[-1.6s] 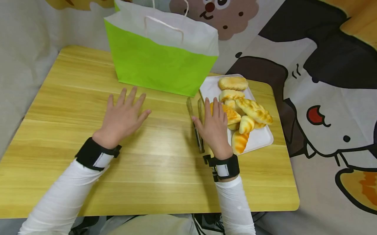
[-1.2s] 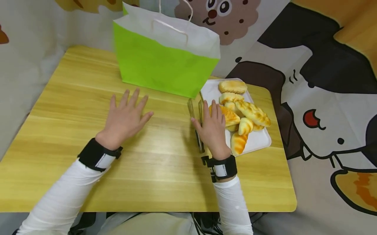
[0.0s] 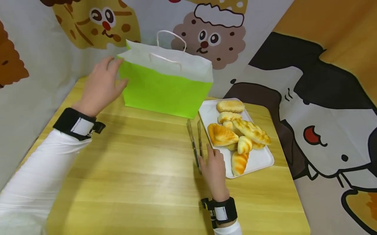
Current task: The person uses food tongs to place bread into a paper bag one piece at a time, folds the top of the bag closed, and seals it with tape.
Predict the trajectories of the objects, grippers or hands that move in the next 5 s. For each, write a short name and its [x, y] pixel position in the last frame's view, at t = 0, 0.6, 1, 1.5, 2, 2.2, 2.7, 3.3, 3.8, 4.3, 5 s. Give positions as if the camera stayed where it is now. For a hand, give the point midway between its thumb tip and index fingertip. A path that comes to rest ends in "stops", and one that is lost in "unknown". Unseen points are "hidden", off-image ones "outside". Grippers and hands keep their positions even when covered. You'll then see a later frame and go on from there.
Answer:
green paper bag: [165, 82] [167, 82] [168, 84] [167, 89] [167, 92] stops
metal food tongs: [196, 144] [197, 141] [197, 138] [202, 141] [207, 146] [215, 148] [240, 157] [259, 174] [250, 169] [252, 174] [263, 174]
small pale croissant: [244, 145] [244, 145] [244, 145] [244, 145] [244, 145] [244, 145] [244, 145] [244, 145] [244, 145] [247, 144] [258, 136]
left hand: [126, 70] [133, 75] [131, 85] [132, 96] [130, 101] [130, 102] [132, 105] [130, 107] stops
right hand: [204, 152] [200, 155] [203, 152] [210, 153] [215, 158] [222, 161] [247, 171] [267, 188] [257, 184] [261, 187] [272, 190]

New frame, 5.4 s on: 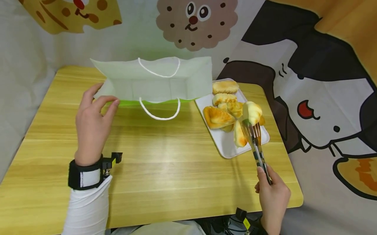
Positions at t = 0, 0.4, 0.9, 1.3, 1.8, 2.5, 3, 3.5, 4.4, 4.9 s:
green paper bag: [155, 82] [154, 81] [155, 83] [155, 82] [153, 81] [157, 85] [162, 90] [165, 90] stops
metal food tongs: [257, 150] [250, 149] [250, 149] [252, 147] [256, 135] [228, 122] [214, 114] [197, 102] [183, 101] [190, 99]
small pale croissant: [252, 114] [245, 116] [245, 116] [246, 114] [246, 94] [199, 81] [188, 81] [173, 80] [163, 86] [173, 96]
left hand: [117, 100] [116, 100] [117, 101] [117, 101] [117, 102] [120, 107] [127, 111] [130, 113] [132, 111] [131, 109]
right hand: [265, 165] [258, 162] [258, 162] [261, 161] [266, 153] [243, 138] [231, 129] [213, 118] [199, 114] [204, 114]

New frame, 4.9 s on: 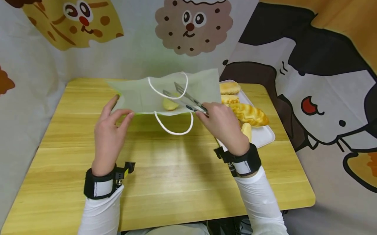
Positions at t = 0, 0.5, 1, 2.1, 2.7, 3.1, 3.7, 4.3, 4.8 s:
green paper bag: [167, 93] [166, 91] [166, 89] stops
metal food tongs: [188, 101] [202, 103] [220, 108] [256, 146] [260, 154] [256, 156] [251, 159] [252, 159] [260, 159]
right hand: [203, 115] [215, 114] [234, 122] [266, 159] [268, 170] [266, 175] [260, 175] [260, 175] [270, 178]

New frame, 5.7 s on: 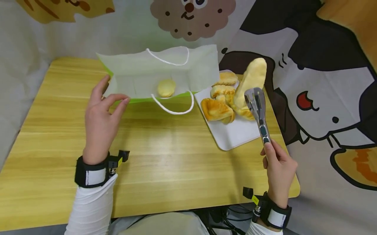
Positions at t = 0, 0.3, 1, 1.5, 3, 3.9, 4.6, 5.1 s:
green paper bag: [160, 74] [161, 75] [160, 75] [160, 77] [160, 81] [160, 83] [162, 79] [162, 77]
metal food tongs: [260, 116] [247, 101] [217, 95] [202, 93] [188, 92] [186, 94] [198, 92] [224, 91]
oblong bread with orange top: [250, 84] [233, 65] [186, 66] [170, 72] [159, 82] [154, 91] stops
left hand: [128, 100] [128, 101] [128, 103] [129, 105] [134, 107] [133, 106] [132, 103] [132, 102]
right hand: [270, 142] [262, 128] [237, 114] [225, 112] [208, 107] [206, 107] [216, 105] [242, 108]

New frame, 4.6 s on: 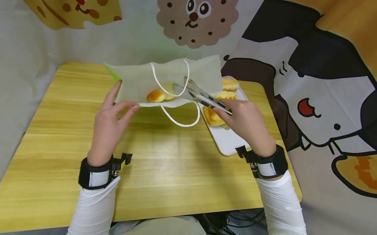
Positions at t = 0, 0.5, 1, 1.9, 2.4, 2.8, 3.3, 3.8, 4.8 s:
metal food tongs: [202, 97] [227, 96] [247, 105] [245, 126] [245, 128] [243, 128] [240, 128] [234, 126] [232, 127]
triangular golden pastry: [213, 116] [213, 116] [213, 116] [213, 116] [213, 116] [213, 116] [213, 116] [213, 116] [224, 113]
right hand: [219, 109] [244, 112] [262, 128] [255, 145] [254, 147] [252, 147] [249, 147] [242, 145] [241, 146]

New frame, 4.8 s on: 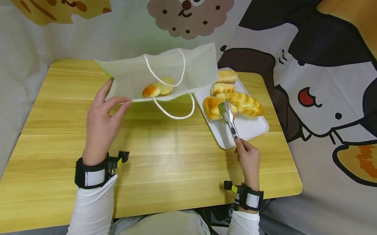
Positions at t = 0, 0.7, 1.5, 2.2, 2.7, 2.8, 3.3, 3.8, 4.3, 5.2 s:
metal food tongs: [230, 121] [261, 110] [243, 90] [218, 91] [207, 90] [205, 90] [194, 91] [190, 88] [194, 86] [215, 82]
triangular golden pastry: [218, 108] [248, 87] [221, 66] [198, 74] [187, 78] [184, 79] [173, 84] [170, 83] [172, 83] [179, 87]
right hand: [239, 140] [266, 138] [257, 121] [236, 117] [225, 112] [223, 111] [212, 106] [209, 104] [211, 98] [231, 95]

